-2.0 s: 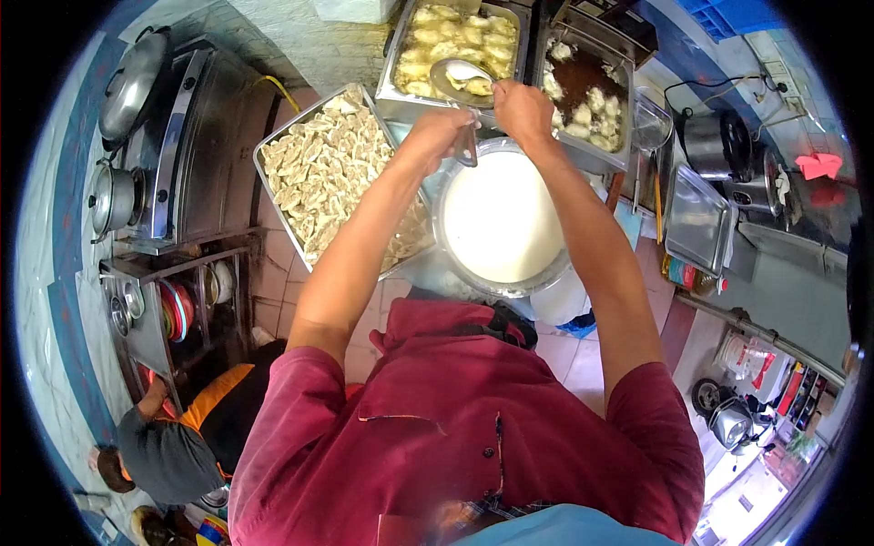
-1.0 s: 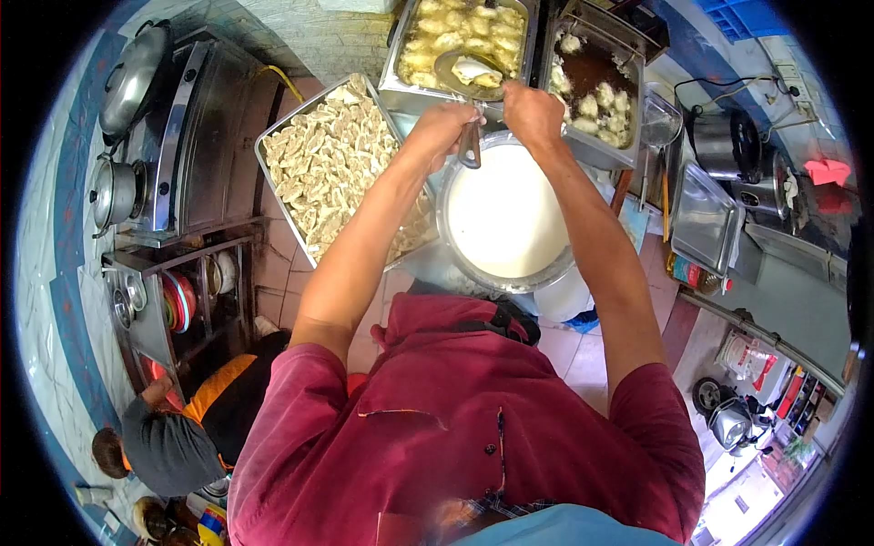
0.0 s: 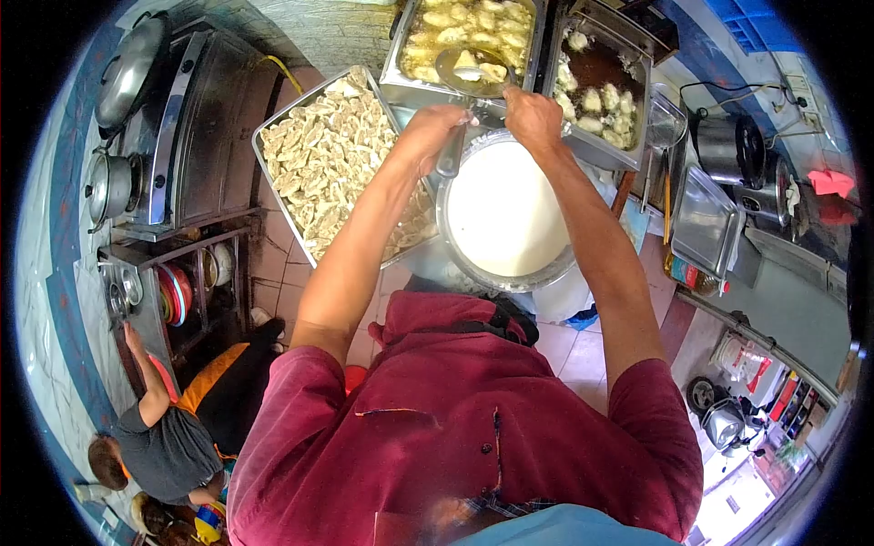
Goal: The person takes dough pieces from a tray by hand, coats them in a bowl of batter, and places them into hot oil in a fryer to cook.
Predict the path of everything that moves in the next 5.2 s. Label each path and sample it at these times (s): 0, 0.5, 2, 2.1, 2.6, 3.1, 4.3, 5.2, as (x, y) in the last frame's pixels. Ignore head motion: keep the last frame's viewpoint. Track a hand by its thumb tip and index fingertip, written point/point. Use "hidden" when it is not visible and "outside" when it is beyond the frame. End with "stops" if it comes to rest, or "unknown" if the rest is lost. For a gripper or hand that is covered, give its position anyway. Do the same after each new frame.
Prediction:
batter-coated metal spoon: (483, 75) (492, 71) (495, 65) (498, 62) (545, 193) (569, 202) (519, 70) (538, 50)
left hand: (468, 114)/(474, 123) (471, 112)/(477, 123) (469, 118)/(474, 128) (468, 117)/(472, 127) (465, 128)/(469, 129) (462, 136)/(458, 140) (462, 129)/(463, 134) (461, 140)/(464, 143)
right hand: (513, 97)/(511, 96) (526, 99)/(524, 102) (521, 95)/(520, 98) (530, 93)/(529, 97) (555, 208)/(557, 218) (572, 204)/(562, 208) (542, 93)/(538, 97) (549, 87)/(550, 91)

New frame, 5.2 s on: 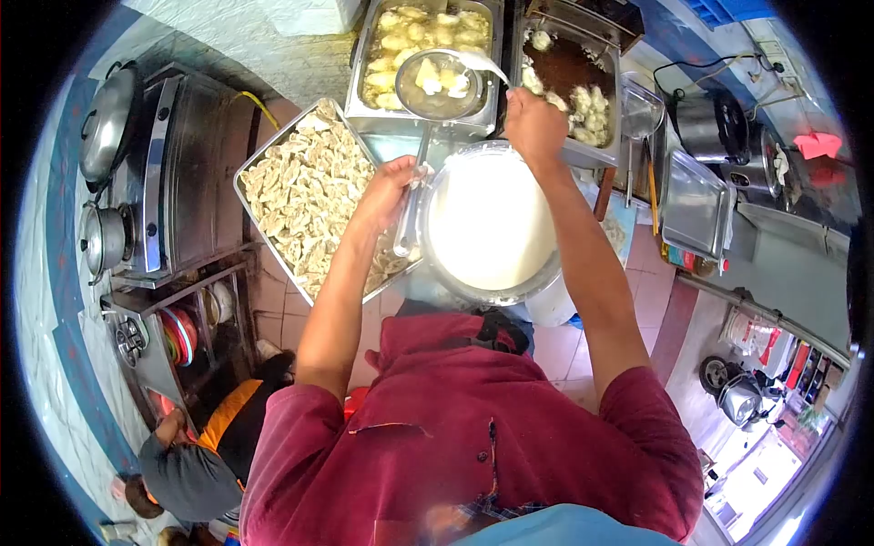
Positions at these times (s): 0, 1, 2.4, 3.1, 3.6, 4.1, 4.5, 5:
wire mesh skimmer with metal handle: (436, 96) (440, 97) (471, 80) (472, 73) (419, 117) (447, 75) (654, 90) (648, 130)
batter-coated metal spoon: (488, 66) (463, 90) (517, 265) (524, 281) stops
left hand: (426, 168)/(429, 170) (425, 149)/(434, 149) (455, 151)/(468, 147) (491, 157)/(501, 155) (408, 223)/(415, 219) (372, 240)/(375, 235) (333, 264)/(333, 266) (332, 303)/(332, 301)
right hand: (509, 99)/(511, 103) (484, 110)/(479, 107) (529, 300)/(533, 282) (497, 189)/(498, 173) (492, 183)/(486, 178) (513, 171)/(509, 165) (622, 178)/(614, 166) (630, 173)/(623, 173)

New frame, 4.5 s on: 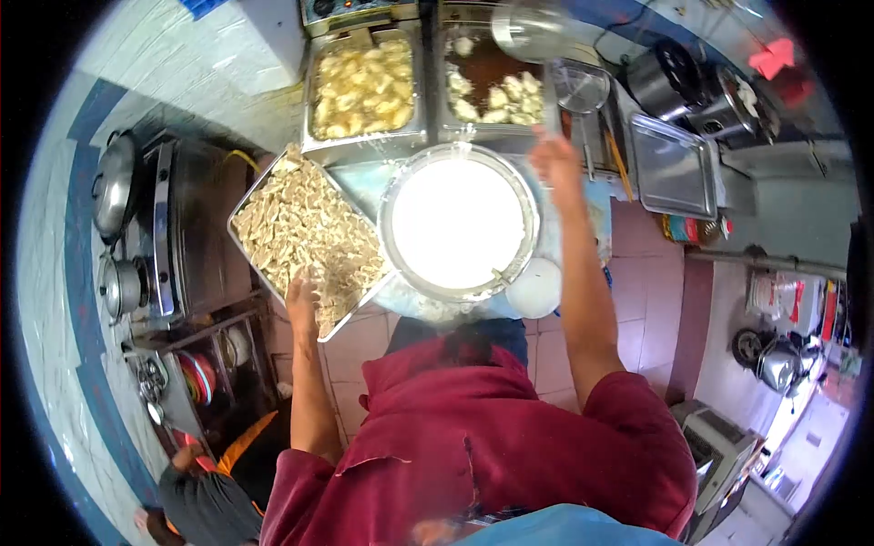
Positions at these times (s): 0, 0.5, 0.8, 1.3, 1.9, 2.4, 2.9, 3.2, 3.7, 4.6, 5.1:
wire mesh skimmer with metal handle: (533, 41) (579, 92) stops
batter-coated metal spoon: (498, 274) (498, 274) (498, 274) (498, 277) (494, 258) (499, 264) (511, 258) (503, 263) (503, 258) (485, 266) (491, 264)
pale dough piece: hidden hidden hidden hidden hidden hidden hidden (286, 265) (405, 248) (445, 262) (449, 259)
left hand: (306, 279)/(308, 282) (312, 316)/(313, 315) (308, 313)/(307, 310) (313, 293)/(310, 289) (311, 292)/(307, 288) (291, 278)/(282, 273) (302, 274)/(290, 271) (297, 270)/(287, 268) (402, 259)/(395, 244) (447, 248)/(446, 253) (444, 249)/(445, 257)
right hand: (541, 136)/(534, 129) (581, 144)/(574, 146) (592, 182)/(592, 182) (493, 288)/(505, 277) (490, 260)/(495, 262) (505, 271)/(510, 272) (518, 270)/(522, 273) (504, 275)/(509, 280) (508, 275)/(513, 281) (497, 280)/(497, 286) (499, 283)/(500, 288)

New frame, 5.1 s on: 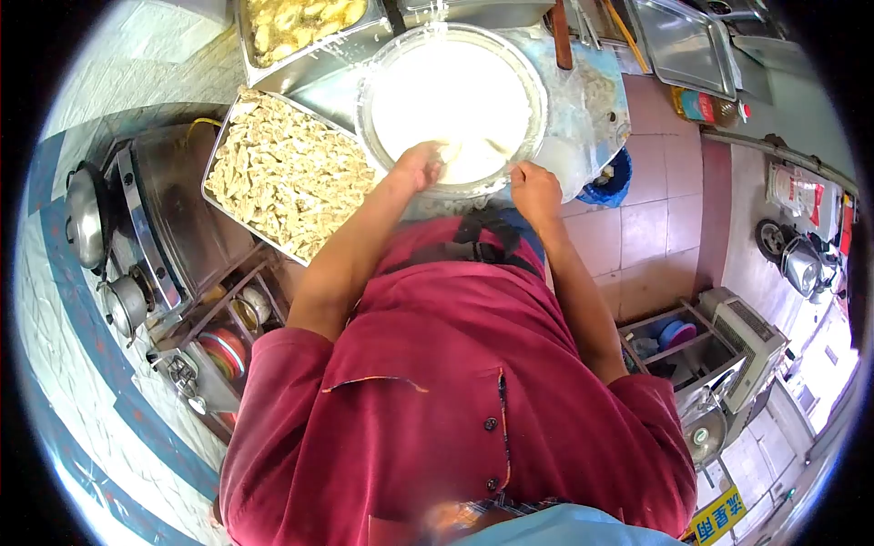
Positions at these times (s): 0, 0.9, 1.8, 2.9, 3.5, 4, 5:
batter-coated metal spoon: (498, 149) (508, 148) (507, 134) (497, 142) (494, 133) (466, 141) (486, 150)
pale dough piece: (448, 152) (452, 142) (448, 157) (449, 13) outside hidden hidden
left hand: (440, 142)/(443, 150) (452, 150)/(450, 140) (442, 140)/(451, 150) (436, 10)/(444, 10) outside (276, 226)/(269, 224) (301, 218)/(279, 204)
right hand: (513, 168)/(515, 174) (524, 168)/(527, 172) (517, 158)/(520, 167) (512, 157)/(503, 163) (522, 160)/(514, 162) (495, 157)/(488, 163) (505, 168)/(500, 172)

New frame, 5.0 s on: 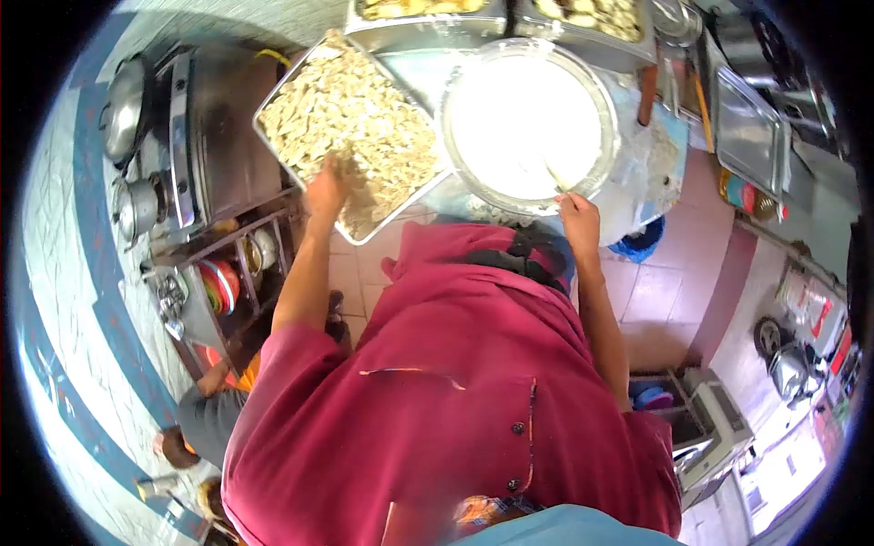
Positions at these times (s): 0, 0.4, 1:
batter-coated metal spoon: (553, 176) (579, 177) (560, 181)
pale dough piece: (343, 154) (435, 144) (528, 162)
left hand: (351, 179)/(332, 158) (429, 142)/(434, 133) (526, 178)/(522, 158)
right hand: (566, 198)/(559, 200) (590, 201)/(589, 208) (572, 205)/(571, 212)

